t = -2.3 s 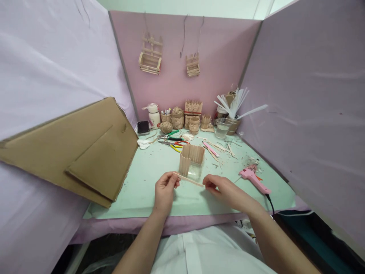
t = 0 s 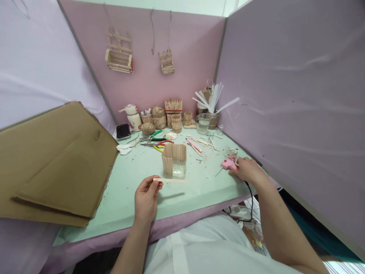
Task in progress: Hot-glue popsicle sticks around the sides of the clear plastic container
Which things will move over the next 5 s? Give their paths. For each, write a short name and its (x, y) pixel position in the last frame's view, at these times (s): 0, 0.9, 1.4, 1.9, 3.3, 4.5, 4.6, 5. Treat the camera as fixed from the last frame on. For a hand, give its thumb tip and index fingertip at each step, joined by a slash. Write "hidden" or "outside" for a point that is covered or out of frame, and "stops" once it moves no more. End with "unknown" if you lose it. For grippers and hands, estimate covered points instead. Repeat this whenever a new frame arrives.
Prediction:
wooden popsicle stick: (170, 180) (164, 179) (162, 179) (162, 179) (163, 178) stops
pink hot glue gun: (233, 165) (193, 178) (188, 181) (188, 180) (194, 174) (198, 172) (199, 172) (221, 160)
right hand: (229, 167)/(235, 164) (196, 179)/(190, 187) (192, 181)/(186, 190) (191, 180)/(188, 192) (195, 176)/(193, 187) (197, 173)/(199, 184) (198, 174)/(200, 184) (220, 164)/(223, 168)

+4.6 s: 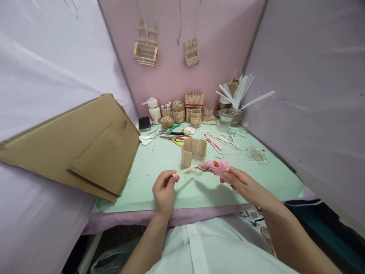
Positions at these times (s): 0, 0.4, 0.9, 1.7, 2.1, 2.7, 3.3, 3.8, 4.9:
wooden popsicle stick: (185, 170) (185, 171) (189, 174) (200, 169) (198, 162) (196, 163) (195, 162) stops
pink hot glue gun: (221, 168) (246, 160) (246, 166) (253, 170) stops
left hand: (176, 175)/(175, 173) (176, 174)/(175, 173) (179, 175)/(180, 175) (187, 161)/(187, 143) (189, 169)/(189, 139) (193, 169)/(189, 143) stops
right hand: (221, 170)/(221, 181) (245, 164)/(247, 168) (231, 166)/(232, 163) (203, 168)/(202, 173) (203, 157)/(203, 161) (200, 156)/(200, 158) (199, 155)/(199, 157) stops

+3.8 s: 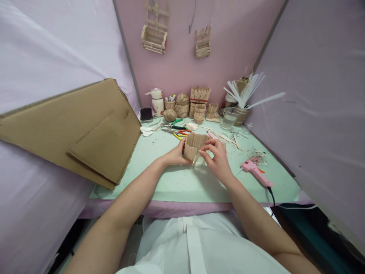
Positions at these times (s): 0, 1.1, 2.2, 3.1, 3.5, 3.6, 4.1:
right hand: (200, 151)/(200, 152) (200, 149)/(199, 151) (200, 150)/(198, 151) (200, 150)/(198, 151) (198, 158)/(200, 145) stops

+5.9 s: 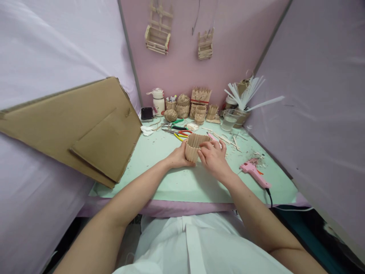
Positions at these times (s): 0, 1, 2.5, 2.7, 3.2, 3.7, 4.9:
left hand: (195, 166)/(191, 138) (195, 165)/(192, 140) (196, 164)/(192, 138) (198, 157)/(191, 138) (194, 150)/(189, 139) (195, 150)/(189, 137) (197, 162)/(189, 136)
right hand: (198, 150)/(198, 155) (202, 150)/(200, 150) (209, 150)/(215, 139) (206, 149)/(209, 138) (202, 144)/(204, 136) (203, 145)/(204, 136) (201, 155)/(200, 149)

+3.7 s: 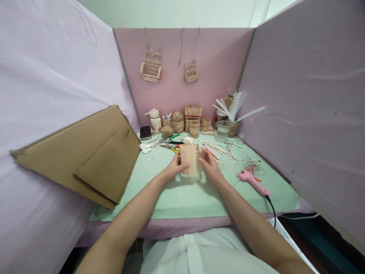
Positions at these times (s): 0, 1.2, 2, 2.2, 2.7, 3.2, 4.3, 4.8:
left hand: (191, 164)/(186, 151) (194, 175)/(185, 150) stops
right hand: (199, 158)/(199, 149) (198, 167)/(196, 162) (197, 167)/(196, 163) (197, 168)/(196, 162) (198, 171)/(196, 160) (197, 169)/(196, 163) (197, 160)/(198, 165) (197, 169)/(197, 165)

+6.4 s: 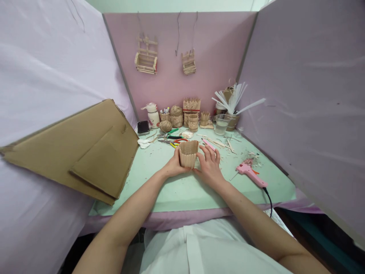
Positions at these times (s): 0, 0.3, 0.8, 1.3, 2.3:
right hand: (196, 165)/(195, 155) (195, 166)/(195, 154) (195, 157)/(197, 158) (194, 164)/(195, 155) (192, 167)/(196, 149)

